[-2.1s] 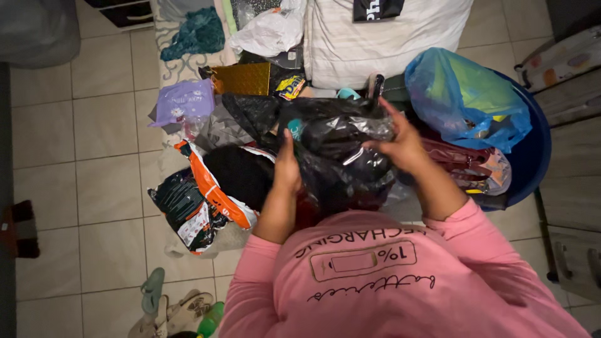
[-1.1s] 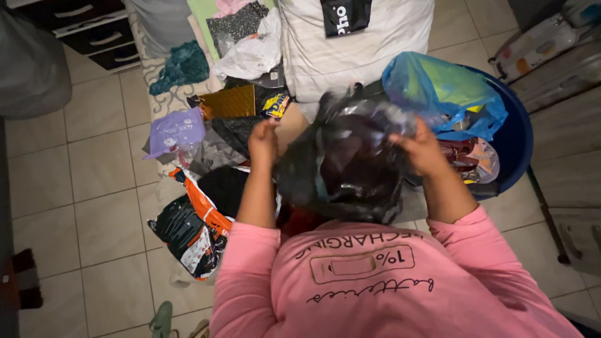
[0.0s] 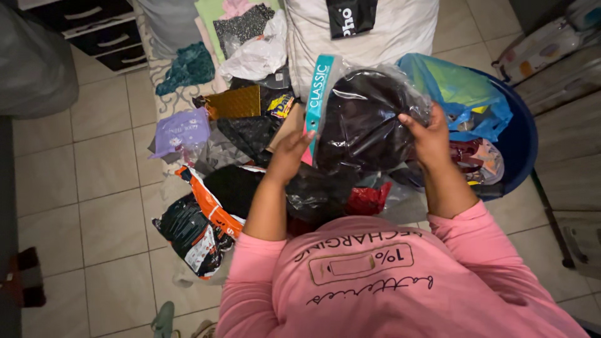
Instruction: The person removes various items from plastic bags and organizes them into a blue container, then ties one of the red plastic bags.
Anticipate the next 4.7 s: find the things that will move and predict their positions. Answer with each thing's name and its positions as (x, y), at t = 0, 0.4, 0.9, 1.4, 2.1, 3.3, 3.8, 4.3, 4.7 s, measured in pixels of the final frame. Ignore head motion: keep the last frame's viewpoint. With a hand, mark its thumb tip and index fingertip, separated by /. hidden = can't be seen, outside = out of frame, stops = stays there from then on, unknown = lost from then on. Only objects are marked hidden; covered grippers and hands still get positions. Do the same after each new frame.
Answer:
clear CLASSIC plastic packet: (364, 117) (359, 111) (339, 115) (336, 132) (355, 97) (349, 109) stops
black hair wig: (364, 120) (359, 116) (337, 134) (332, 147) (351, 112) (350, 125) (351, 124) (351, 119) (347, 121)
left hand: (311, 135)/(316, 135) (302, 123)/(309, 119) (303, 125)/(313, 116) (278, 104)/(278, 86) (306, 122)/(310, 116) (313, 140)/(303, 150) (312, 142)/(303, 155) (305, 138)/(283, 153) (296, 140)/(293, 134)
right hand: (401, 117)/(413, 100) (399, 120)/(427, 101) (365, 136)/(407, 67) (368, 126)/(366, 112) (388, 104)/(391, 82) (382, 115)/(377, 103) (383, 114)/(381, 94) (383, 117)/(383, 95) (377, 118)/(378, 95)

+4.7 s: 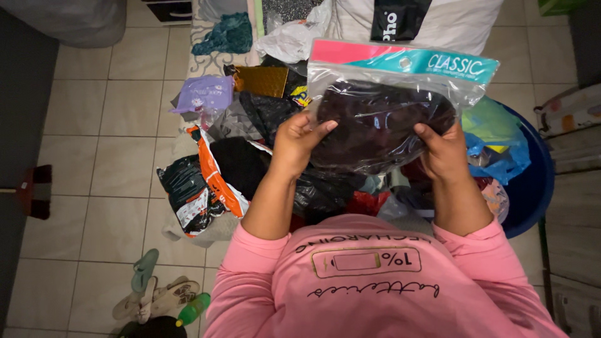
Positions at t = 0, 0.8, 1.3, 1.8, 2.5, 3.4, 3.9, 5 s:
clear CLASSIC plastic packet: (390, 108) (389, 102) (399, 102) (393, 103) (332, 151) (333, 160) stops
black hair wig: (385, 122) (383, 109) (395, 99) (391, 86) hidden (311, 135) stops
left hand: (330, 129)/(329, 123) (332, 137)/(333, 125) (342, 159)/(341, 151) (332, 140)/(332, 132) (278, 117)/(278, 121) (340, 187)/(334, 179) (336, 181)/(337, 178) (326, 171)/(330, 166)
right hand: (415, 126)/(422, 104) (424, 112)/(433, 92) (439, 96)/(449, 78) (436, 95)/(446, 74) (373, 147)/(380, 147) (380, 161)/(383, 162) (351, 184)/(346, 171) (349, 175)/(348, 161)

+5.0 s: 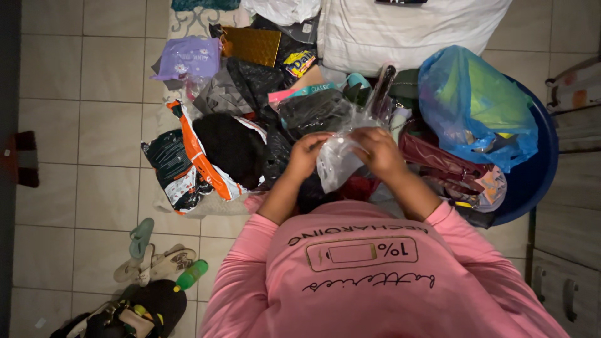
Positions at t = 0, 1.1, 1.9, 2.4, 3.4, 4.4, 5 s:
clear CLASSIC plastic packet: (331, 130) (324, 126) (326, 132) (339, 135) (343, 127) (322, 126) (324, 121)
left hand: (326, 144)/(330, 138) (319, 143)/(320, 132) (354, 175)/(359, 168) (340, 142)/(340, 135) (323, 133)/(325, 126) (316, 144)/(316, 134) (327, 143)/(326, 130)
right hand: (352, 152)/(351, 135) (345, 157)/(351, 154) (371, 183)/(377, 175) (373, 190)/(373, 182) (398, 124)/(399, 129) (344, 162)/(344, 137) (346, 148)/(350, 141)

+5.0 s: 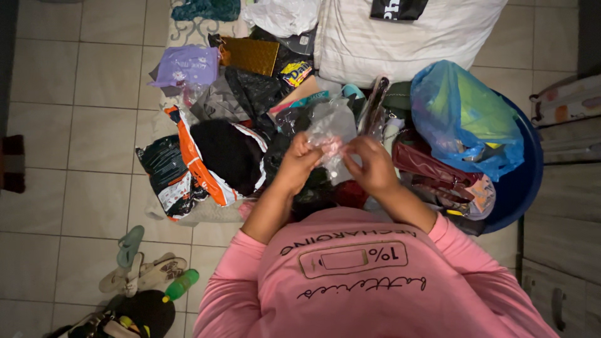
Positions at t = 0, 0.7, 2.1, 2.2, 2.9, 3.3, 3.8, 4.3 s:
clear CLASSIC plastic packet: (321, 130) (330, 130) (321, 139) (326, 139) (342, 154) (338, 145) (336, 142) (341, 136)
black hair wig: (299, 122) (299, 122) (299, 122) (299, 122) (299, 122) (299, 122) (309, 118) (329, 125)
left hand: (324, 151)/(323, 138) (332, 151)/(333, 131) (309, 132)/(309, 128) (321, 137)/(323, 132) (346, 150)/(338, 138) (353, 161)/(357, 153) (386, 202)/(399, 183) (375, 196)/(385, 175)
right hand: (342, 156)/(346, 149) (336, 162)/(335, 157) (363, 161)/(364, 152) (355, 160)/(353, 154) (338, 143)/(337, 127) (334, 143)/(335, 123) (333, 145)/(328, 122) (339, 154)/(334, 127)

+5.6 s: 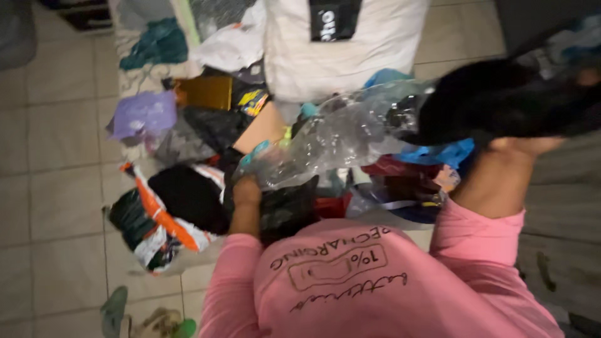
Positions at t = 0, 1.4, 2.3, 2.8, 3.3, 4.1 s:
clear CLASSIC plastic packet: (333, 136) (363, 151) stops
black hair wig: (498, 99) (262, 155) (244, 171) (259, 155) (264, 144) (233, 178)
left hand: (254, 175)/(254, 179) (228, 143)/(225, 125) (252, 150)/(238, 132) (292, 176)/(267, 136) (260, 161)/(254, 140) (271, 142)/(262, 119)
right hand: (580, 75)/(562, 59) (329, 114)/(326, 101) (305, 142)/(291, 124) (311, 123)/(306, 107) (316, 126)/(315, 127) (283, 196)/(273, 148)

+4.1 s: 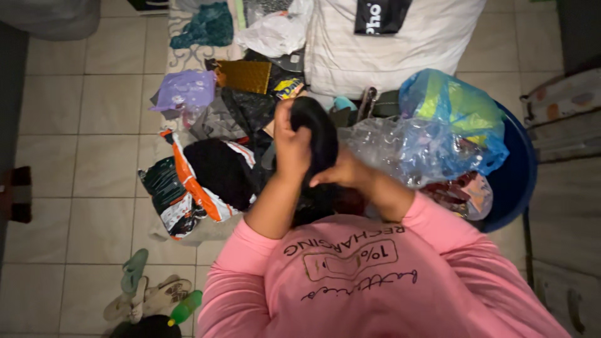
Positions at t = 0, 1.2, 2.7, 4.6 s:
clear CLASSIC plastic packet: (399, 150) (376, 145) (354, 150) (378, 148)
black hair wig: (316, 139) (478, 181) (391, 173) (351, 150)
left hand: (308, 130)/(304, 105) (462, 152)/(450, 144) (432, 151)/(408, 145) (425, 156)/(426, 146)
right hand: (312, 184)/(309, 136) (474, 177)/(470, 168) (386, 162)/(384, 153) (397, 169)/(379, 148)

